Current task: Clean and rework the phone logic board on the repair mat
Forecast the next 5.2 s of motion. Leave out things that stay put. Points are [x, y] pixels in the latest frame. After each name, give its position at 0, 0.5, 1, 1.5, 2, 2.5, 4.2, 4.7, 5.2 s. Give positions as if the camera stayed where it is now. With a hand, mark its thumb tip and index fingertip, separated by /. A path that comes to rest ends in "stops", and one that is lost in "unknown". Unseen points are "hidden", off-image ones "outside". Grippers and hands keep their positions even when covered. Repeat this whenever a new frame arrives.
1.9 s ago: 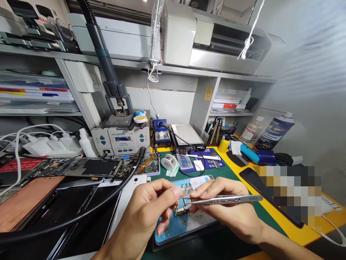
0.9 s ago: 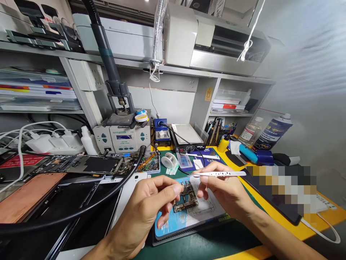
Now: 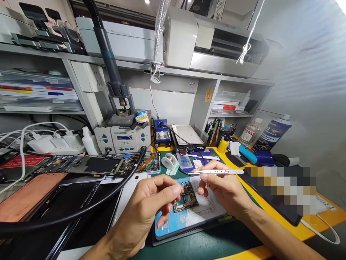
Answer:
silver metal tweezers: [216, 172] [216, 171] [215, 170] [214, 170] [215, 170] [213, 169] hidden [217, 172] [218, 165]
left hand: [184, 183]/[179, 197] [183, 184]/[179, 200] [182, 183]/[176, 197] [180, 182]/[177, 197] [176, 185]/[174, 199] [170, 177]/[170, 194] outside outside [149, 237]/[150, 234]

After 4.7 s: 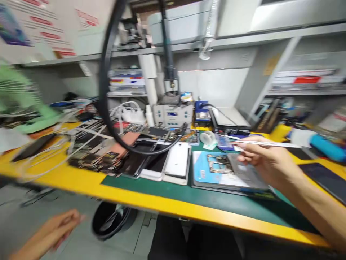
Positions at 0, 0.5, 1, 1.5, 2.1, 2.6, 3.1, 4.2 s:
silver metal tweezers: [265, 144] [267, 141] [275, 143] [252, 146] [251, 156] [255, 157] [259, 157] [262, 162]
left hand: [90, 210]/[89, 215] [192, 176]/[193, 174] [208, 172]/[215, 151] [210, 166]/[217, 151] [210, 165]/[217, 153] [210, 165]/[219, 153] stops
right hand: [241, 142]/[242, 144] [241, 145]/[240, 140] [246, 141]/[246, 145] [232, 145]/[241, 153] [227, 158]/[238, 161] [231, 157]/[239, 162] [232, 161]/[244, 161] [236, 163]/[244, 165]

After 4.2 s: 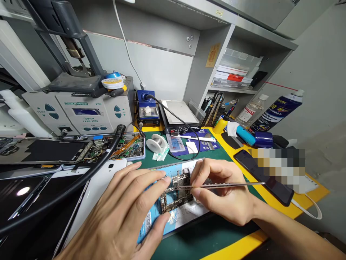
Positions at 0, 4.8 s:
silver metal tweezers: [222, 186] [207, 134]
right hand: [193, 192]/[203, 196] [215, 128]/[216, 134]

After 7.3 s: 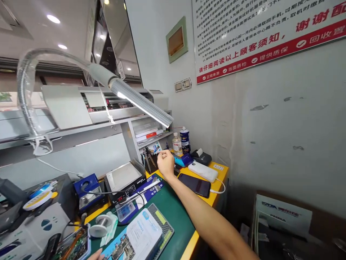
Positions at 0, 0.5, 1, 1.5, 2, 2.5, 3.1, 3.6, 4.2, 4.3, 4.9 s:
small gold-handled brush: hidden hidden [148, 149] [130, 162] [103, 222] [101, 230] [101, 231] [104, 231] [100, 232] [100, 232] [80, 253]
right hand: [157, 154]/[159, 154] [148, 145]/[150, 143] [145, 136]/[148, 133] [137, 146]/[140, 151] [107, 198]/[119, 199] [99, 217]/[108, 227] [95, 221]/[110, 230] [98, 219]/[114, 227] [97, 225]/[107, 232] [96, 225]/[107, 232] [82, 259]/[100, 245]

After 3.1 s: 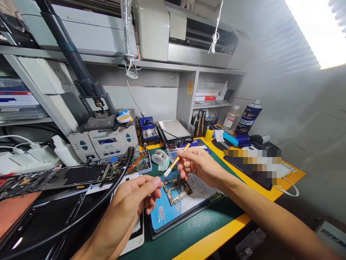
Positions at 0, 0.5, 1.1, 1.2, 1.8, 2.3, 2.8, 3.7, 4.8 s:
small gold-handled brush: [176, 160] [176, 161] [175, 161] [175, 160] [163, 168] [159, 172] [163, 173] [159, 169] [191, 163]
left hand: [162, 176]/[160, 192] [163, 174]/[160, 190] [166, 176]/[159, 179] [164, 175]/[159, 182] [152, 166]/[149, 172] [150, 166]/[149, 177] [151, 166]/[152, 180] [151, 167]/[155, 183] [170, 201]/[169, 181]
right hand: [176, 150]/[179, 163] [176, 150]/[181, 163] [176, 154]/[177, 163] [175, 154]/[177, 164] [169, 173]/[173, 170] [166, 175]/[175, 180] [168, 179]/[173, 186] [172, 168]/[171, 168] [181, 165]/[187, 168]

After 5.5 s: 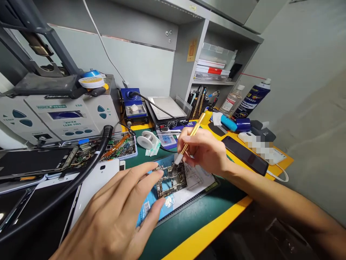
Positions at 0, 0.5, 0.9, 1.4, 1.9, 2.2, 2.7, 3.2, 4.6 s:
small gold-handled brush: [189, 140] [196, 146] [193, 146] [192, 146] [191, 148] [191, 146] [192, 144] [214, 175] [214, 182]
left hand: [155, 198]/[162, 176] [151, 201]/[150, 203] [151, 203]/[148, 206] [153, 202]/[150, 208] [154, 202]/[149, 207] [152, 200]/[148, 207] [153, 199]/[148, 204] [153, 198]/[152, 198] [156, 197]/[155, 201]
right hand: [184, 141]/[184, 151] [187, 145]/[189, 156] [183, 149]/[186, 159] [183, 150]/[184, 159] [181, 149]/[183, 158] [181, 148]/[184, 158] [182, 144]/[187, 154] [188, 179]/[185, 185] [185, 184]/[179, 189]

